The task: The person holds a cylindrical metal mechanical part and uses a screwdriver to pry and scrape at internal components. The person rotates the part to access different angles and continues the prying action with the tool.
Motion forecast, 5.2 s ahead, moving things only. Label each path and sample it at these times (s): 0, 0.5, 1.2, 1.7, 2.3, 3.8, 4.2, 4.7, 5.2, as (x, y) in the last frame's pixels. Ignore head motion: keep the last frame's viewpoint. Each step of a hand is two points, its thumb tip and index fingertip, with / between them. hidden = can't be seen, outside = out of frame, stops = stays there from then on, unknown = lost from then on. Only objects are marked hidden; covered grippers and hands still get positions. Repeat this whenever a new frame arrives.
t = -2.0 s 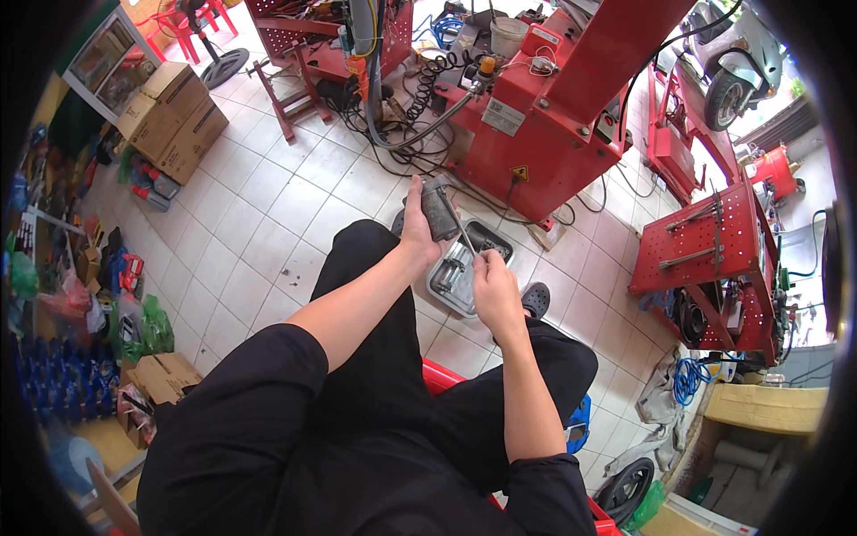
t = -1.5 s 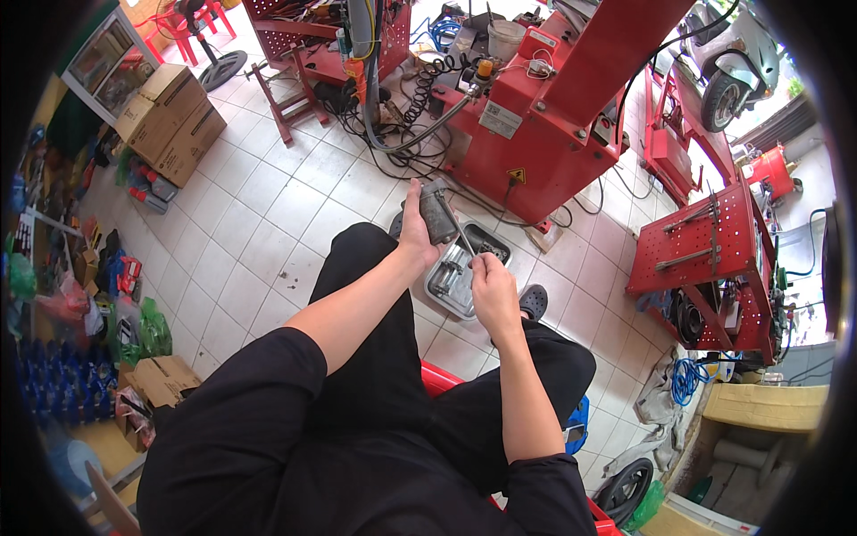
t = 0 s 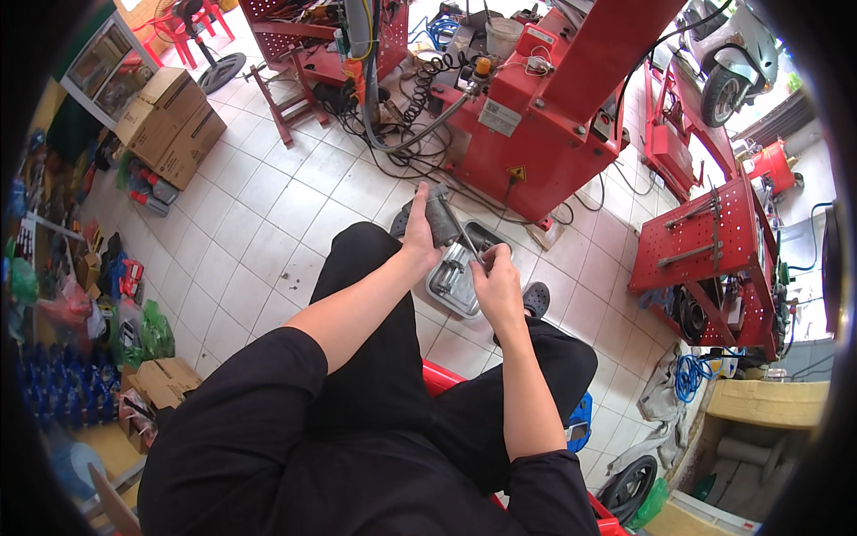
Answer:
right hand: (476, 258)/(487, 258) (477, 259)/(486, 258) (469, 256)/(480, 258) (473, 276)/(485, 272) (480, 261)/(488, 261) (480, 255)/(488, 255) stops

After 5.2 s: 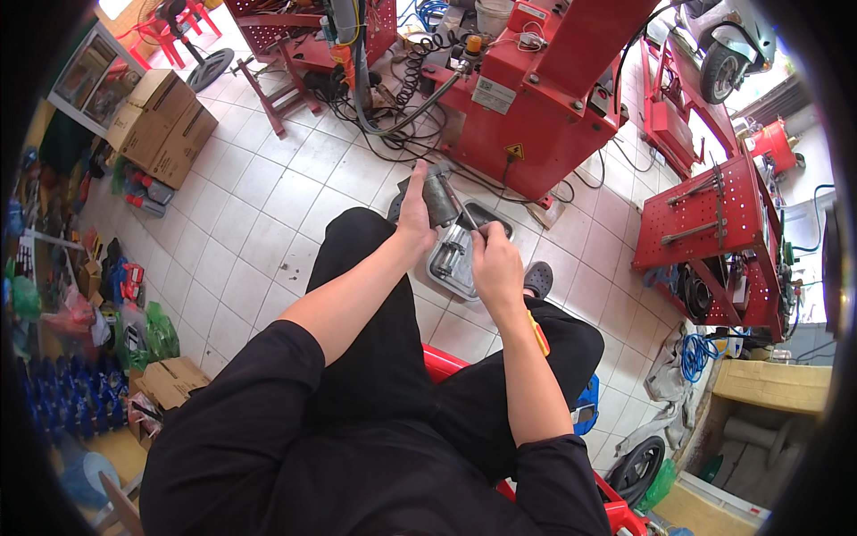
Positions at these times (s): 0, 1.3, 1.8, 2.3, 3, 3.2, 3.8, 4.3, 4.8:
long screwdriver with yellow-red handle: (494, 261) (486, 258) (486, 258) (486, 258) (486, 258) (484, 255) (481, 249) (480, 247) (478, 264)
right hand: (477, 234)/(485, 237) (471, 237)/(481, 235) (470, 238)/(480, 238) (467, 239)/(480, 236) (471, 242)/(487, 240) (472, 242)/(483, 244) (470, 235)/(479, 236) (466, 234)/(475, 237) (462, 249)/(469, 253)

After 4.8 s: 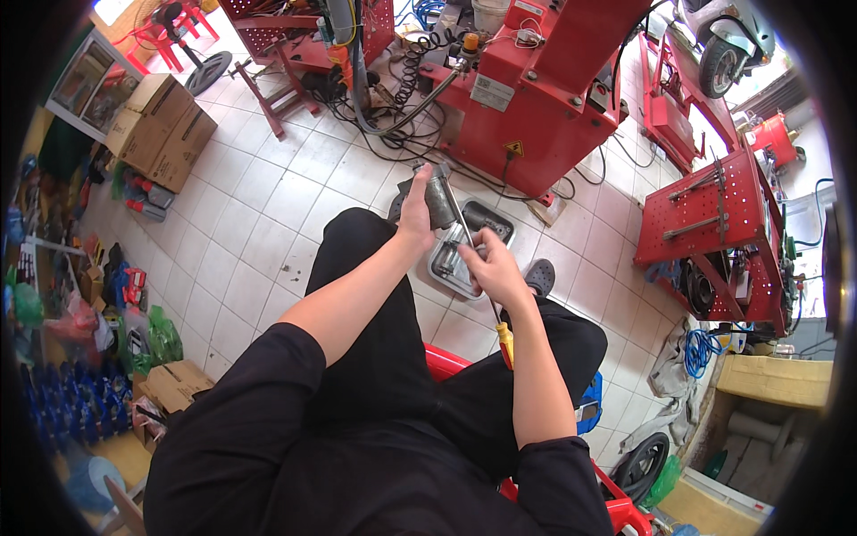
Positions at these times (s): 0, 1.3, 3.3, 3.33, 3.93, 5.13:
grey cylindrical metal motor part: (439, 198) (414, 183) stops
long screwdriver with yellow-red handle: (478, 263) (483, 241) stops
left hand: (422, 166)/(439, 178) (395, 151)/(412, 163) (394, 153)/(415, 166) (394, 153)/(415, 167) (396, 154)/(416, 170) (396, 158)/(416, 174)
right hand: (461, 249)/(469, 252) (481, 238)/(488, 252) (480, 234)/(490, 250) (481, 234)/(490, 249) (482, 234)/(490, 247) (482, 236)/(490, 254)

